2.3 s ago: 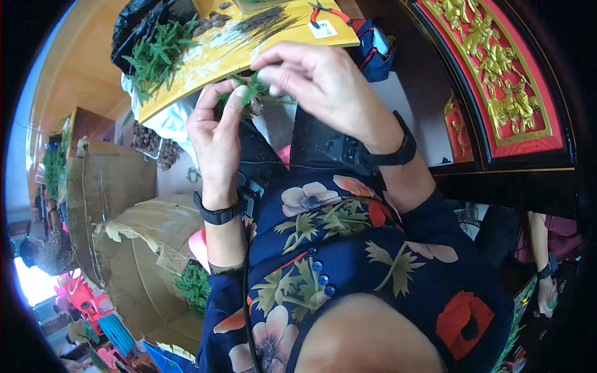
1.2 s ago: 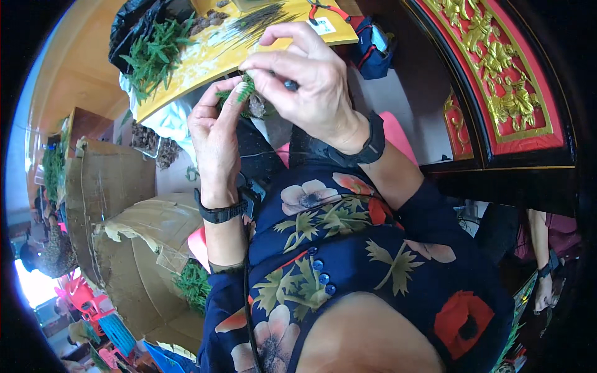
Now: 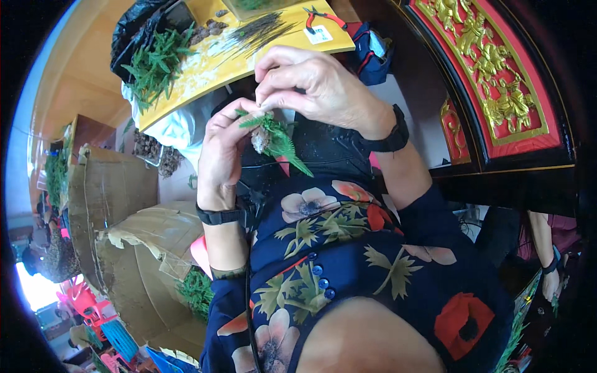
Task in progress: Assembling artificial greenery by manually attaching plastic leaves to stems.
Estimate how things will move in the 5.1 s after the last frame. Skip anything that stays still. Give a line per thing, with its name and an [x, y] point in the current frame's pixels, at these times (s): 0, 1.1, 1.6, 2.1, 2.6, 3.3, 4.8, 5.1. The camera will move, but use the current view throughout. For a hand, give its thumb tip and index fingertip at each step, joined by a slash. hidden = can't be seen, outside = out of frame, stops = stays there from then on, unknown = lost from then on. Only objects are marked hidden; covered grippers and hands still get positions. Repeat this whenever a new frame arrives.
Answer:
green fir sprig with small pine cone and wire: [271, 131] [273, 118] [283, 137] [292, 163] [281, 164] [273, 157] stops
left hand: [258, 115]/[264, 111] [258, 111]/[254, 105] [277, 121]/[286, 121] [275, 145]/[285, 139] [259, 137]/[271, 137] [236, 129]/[254, 133] stops
right hand: [272, 101]/[267, 96] [270, 92]/[273, 93] [338, 7]/[308, 31] [254, 73]/[273, 114] [284, 41]/[269, 90] [310, 67]/[290, 57] [308, 46]/[326, 60] [308, 44]/[327, 59]

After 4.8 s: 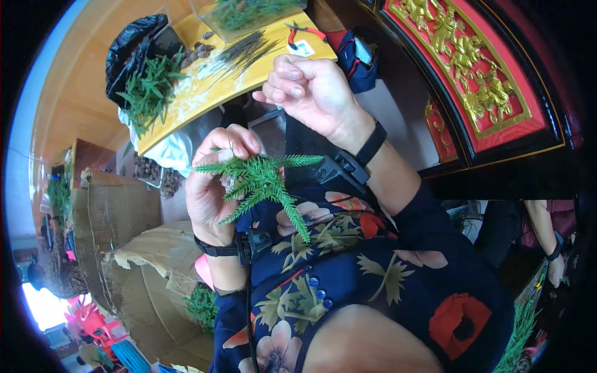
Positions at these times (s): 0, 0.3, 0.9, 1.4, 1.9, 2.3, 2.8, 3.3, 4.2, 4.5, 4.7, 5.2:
right hand: [285, 66]/[304, 78] [285, 64]/[305, 77] [287, 61]/[307, 75] [291, 54]/[292, 65] [301, 60]/[275, 51] [305, 66]/[275, 50] [302, 55]/[316, 66] [304, 52]/[320, 66] stops

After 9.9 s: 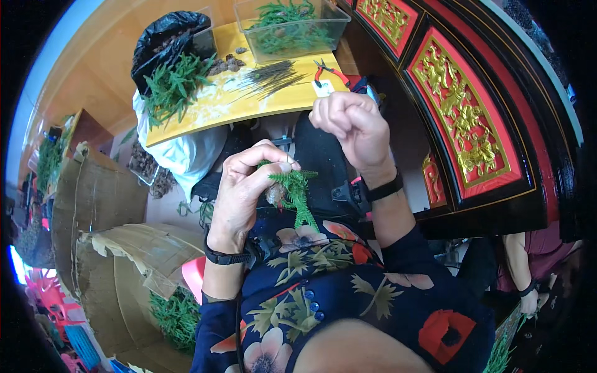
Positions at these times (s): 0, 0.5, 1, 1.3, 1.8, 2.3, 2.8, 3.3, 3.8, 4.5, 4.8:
green fir sprig with small pine cone and wire: [292, 185] [292, 183] [282, 166] [282, 173] [278, 191] [276, 194] [284, 166] [278, 193] [284, 169] [279, 185] [274, 172]
left hand: [283, 169]/[289, 170] [283, 167]/[292, 166] [273, 153]/[276, 151] [268, 153]/[274, 149] [264, 167]/[274, 159] [264, 165]/[276, 160] [277, 152]/[272, 152] [271, 161]/[272, 168] [276, 154]/[271, 151] [269, 161]/[270, 159] [271, 158]/[269, 155]
right hand: [343, 116]/[351, 130] [330, 122]/[335, 136] [288, 140]/[276, 138] [286, 154]/[276, 145] [286, 170]/[281, 162] [286, 164]/[281, 159] [292, 143]/[292, 138] [289, 166]/[281, 154] [291, 147]/[294, 137] [287, 157]/[283, 149] [288, 151]/[289, 144]

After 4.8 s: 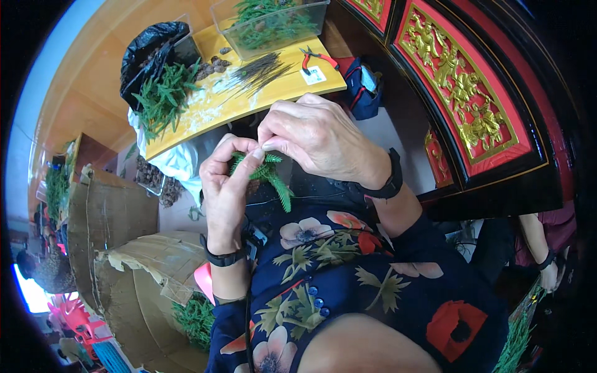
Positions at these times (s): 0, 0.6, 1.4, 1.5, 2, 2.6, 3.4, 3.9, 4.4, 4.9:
green fir sprig with small pine cone and wire: [263, 171] [271, 182] [276, 158] [280, 161] [279, 159] [275, 159] [266, 148] [256, 148] [246, 147] [227, 140]
red and black handled pliers: [313, 58] [313, 58] [313, 58] [313, 58] [313, 58] [313, 58] [310, 57] [307, 56] [313, 55] [247, 133]
left hand: [258, 156]/[257, 154] [262, 158]/[263, 152] [276, 156]/[275, 145] [279, 156]/[277, 145] [272, 155]/[269, 144] [272, 151]/[270, 142] [252, 135]/[254, 132] [245, 136]/[246, 131] [235, 135]/[235, 130] [211, 134]/[208, 132]
right hand: [273, 147]/[273, 140] [273, 150]/[272, 145] [279, 133]/[284, 130] [281, 126]/[284, 121] [278, 139]/[280, 130] [275, 136]/[280, 130] [301, 66]/[319, 55] [304, 68]/[315, 59] [312, 63]/[328, 51] [256, 142]/[260, 129]

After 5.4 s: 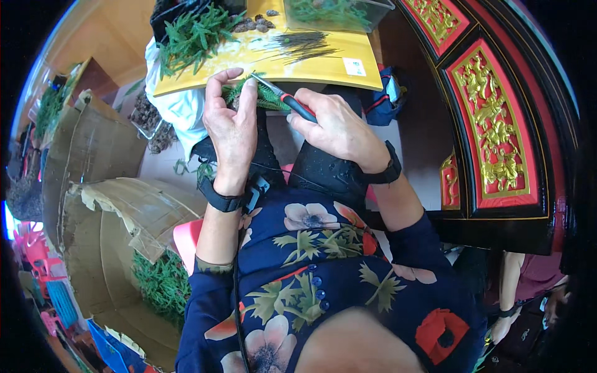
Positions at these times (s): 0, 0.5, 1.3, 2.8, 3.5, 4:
green fir sprig with small pine cone and wire: [261, 96] [264, 96] [245, 102] [229, 81] stops
red and black handled pliers: [287, 99] [290, 94] [270, 79] [267, 60] stops
left hand: [250, 82]/[243, 76] [255, 80]/[248, 73] [229, 82]/[231, 83] [218, 73]/[216, 64] stops
right hand: [296, 117]/[305, 110] [301, 113]/[305, 104] [290, 82]/[288, 69] [282, 81]/[280, 59] [292, 88]/[281, 67] [283, 78]/[285, 60]

